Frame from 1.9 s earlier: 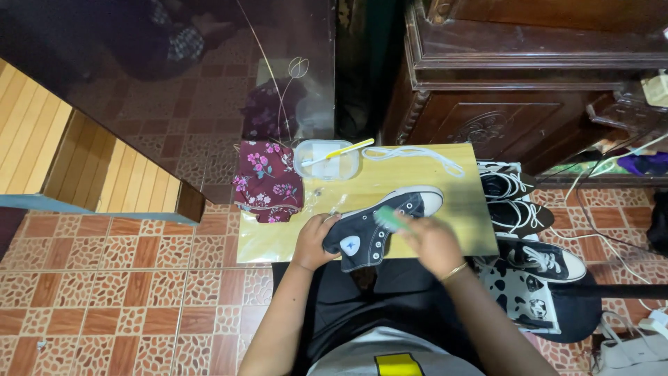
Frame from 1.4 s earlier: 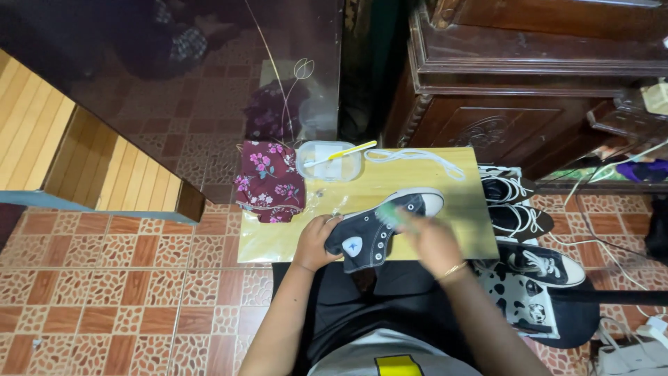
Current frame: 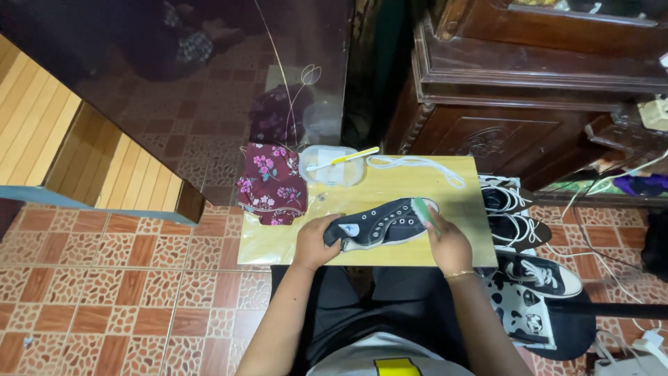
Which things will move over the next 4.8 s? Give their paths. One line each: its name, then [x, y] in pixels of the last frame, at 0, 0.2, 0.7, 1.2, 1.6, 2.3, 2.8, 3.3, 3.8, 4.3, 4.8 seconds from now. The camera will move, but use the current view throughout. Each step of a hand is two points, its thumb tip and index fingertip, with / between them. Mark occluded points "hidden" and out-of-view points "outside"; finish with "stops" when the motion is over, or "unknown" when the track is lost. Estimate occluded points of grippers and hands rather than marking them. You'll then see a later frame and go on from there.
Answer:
black high-top sneaker without laces: [380, 225] [378, 227] [371, 220] stops
green scrubbing brush: [422, 212] [421, 219] [419, 216] [418, 239] [419, 239] [425, 236] stops
left hand: [341, 243]/[339, 216] [340, 241]/[341, 219] [328, 222]/[326, 218] [325, 219]/[325, 217] [325, 218]/[326, 216] stops
right hand: [430, 224]/[431, 206] [426, 230]/[429, 211] [426, 230]/[426, 208] [422, 249]/[421, 230] [422, 250]/[421, 231] [427, 244]/[428, 226] stops

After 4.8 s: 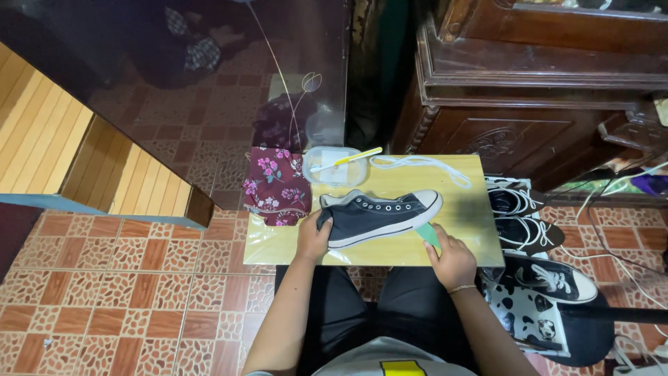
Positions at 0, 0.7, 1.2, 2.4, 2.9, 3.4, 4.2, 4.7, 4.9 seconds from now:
black high-top sneaker without laces: [375, 217] [377, 219] [378, 218] [380, 222] [376, 229] [368, 233] [400, 238] stops
green scrubbing brush: [428, 234] [351, 239] [355, 227] [351, 233] [391, 237] [385, 202] [429, 240] [402, 273] [431, 240]
left hand: [332, 221]/[331, 212] [334, 220]/[331, 210] [336, 221]/[333, 211] [335, 217]/[326, 222] [348, 256]/[328, 223] [359, 241]/[346, 225] [407, 262]/[380, 230] stops
right hand: [426, 243]/[434, 224] [361, 250]/[357, 237] [366, 239]/[363, 226] [362, 248]/[358, 232] [384, 253]/[394, 216] [377, 219]/[381, 214] [432, 257]/[444, 252] [403, 289]/[422, 278] [432, 257]/[445, 251]

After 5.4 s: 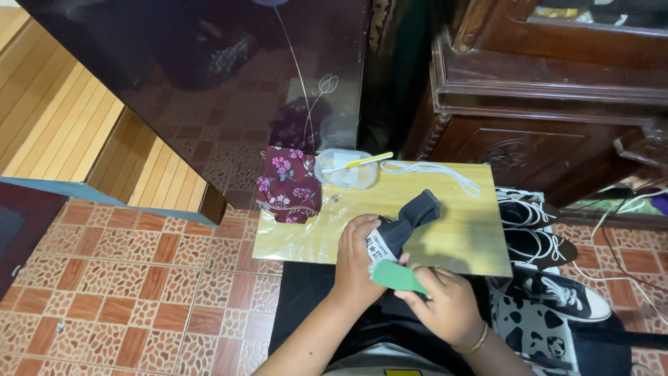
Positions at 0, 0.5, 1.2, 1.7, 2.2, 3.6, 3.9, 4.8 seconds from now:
black high-top sneaker without laces: [398, 230] [400, 237] [410, 246] [416, 246] [393, 267] [380, 248] [380, 240] [380, 230]
green scrubbing brush: [399, 278] [436, 236] [433, 248] [412, 280] [434, 249] [401, 221] [433, 205] [436, 214]
left hand: [408, 255]/[376, 222] [408, 259]/[384, 225] [415, 269]/[394, 233] [414, 279]/[400, 236] [373, 289]/[386, 243] [351, 256]/[354, 239] [345, 261]/[345, 233] [344, 245]/[336, 227]
right hand: [400, 293]/[414, 282] [440, 255]/[456, 240] [438, 268]/[458, 250] [420, 298]/[437, 277] [440, 269]/[456, 254] [405, 235]/[416, 227] [434, 218]/[443, 216] [438, 222]/[448, 230]

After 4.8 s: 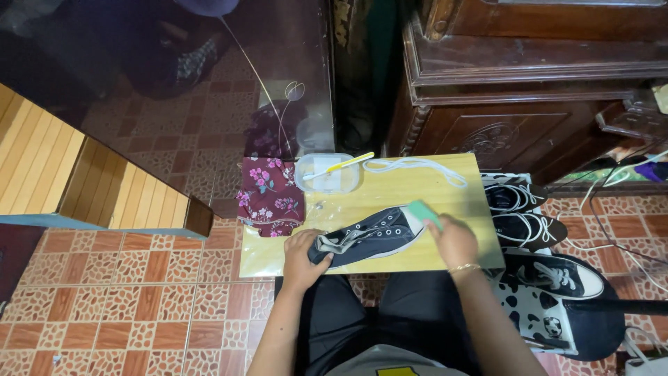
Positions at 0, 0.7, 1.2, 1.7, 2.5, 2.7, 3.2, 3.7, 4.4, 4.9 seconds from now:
green scrubbing brush: [424, 214] [434, 219] [427, 213] [422, 205] [408, 203] [422, 201] [422, 216] [435, 225] [430, 235] [425, 214]
right hand: [427, 223]/[437, 229] [436, 227]/[449, 232] [431, 218]/[437, 214] [415, 202]/[432, 203] [401, 199]/[416, 200] [417, 198]/[433, 200] [416, 216]/[431, 213] [428, 221]/[443, 225] [423, 236]/[436, 234] [419, 211]/[434, 215]

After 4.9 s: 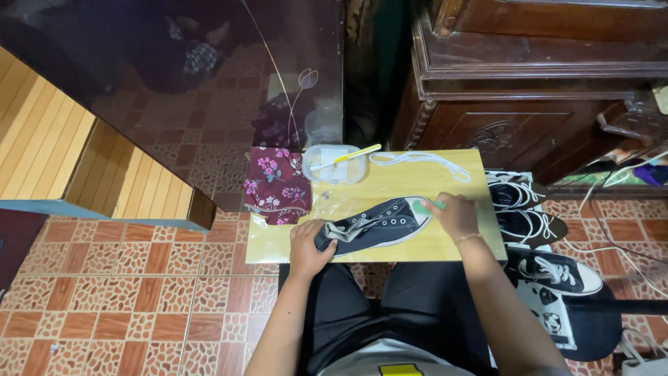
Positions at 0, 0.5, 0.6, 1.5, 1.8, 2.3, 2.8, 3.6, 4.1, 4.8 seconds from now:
green scrubbing brush: [428, 206] [417, 195] [411, 197] [354, 165] [351, 168] [357, 158] [416, 180] [437, 195] [423, 213] [437, 223]
right hand: [422, 203]/[437, 207] [409, 192]/[425, 193] [405, 192]/[421, 194] [366, 161]/[357, 154] [362, 160]/[355, 157] [370, 167]/[367, 158] [418, 192]/[419, 182] [438, 199]/[451, 199] [424, 215]/[438, 215] [435, 226]/[453, 224]

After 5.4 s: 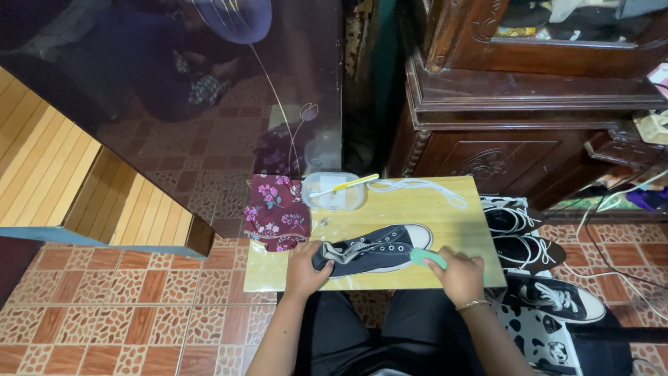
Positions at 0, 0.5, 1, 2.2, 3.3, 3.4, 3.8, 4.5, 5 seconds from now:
black high-top sneaker without laces: [374, 251] [373, 250] [371, 248] [369, 248] [365, 246] [363, 248] [361, 248] stops
green scrubbing brush: [429, 258] [439, 248] [417, 248] [417, 223] [432, 248] [419, 256] [411, 253] [440, 235] [420, 242]
left hand: [331, 263]/[324, 246] [332, 265]/[323, 246] [332, 263]/[327, 244] [330, 264]/[327, 244] [325, 253]/[321, 250] [322, 252]/[320, 247] stops
right hand: [425, 261]/[441, 261] [437, 252]/[452, 252] [415, 250]/[426, 249] [417, 222]/[427, 227] [423, 246]/[438, 246] [415, 257]/[428, 252] [412, 253]/[422, 248] [435, 235]/[450, 238] [418, 242]/[429, 242]

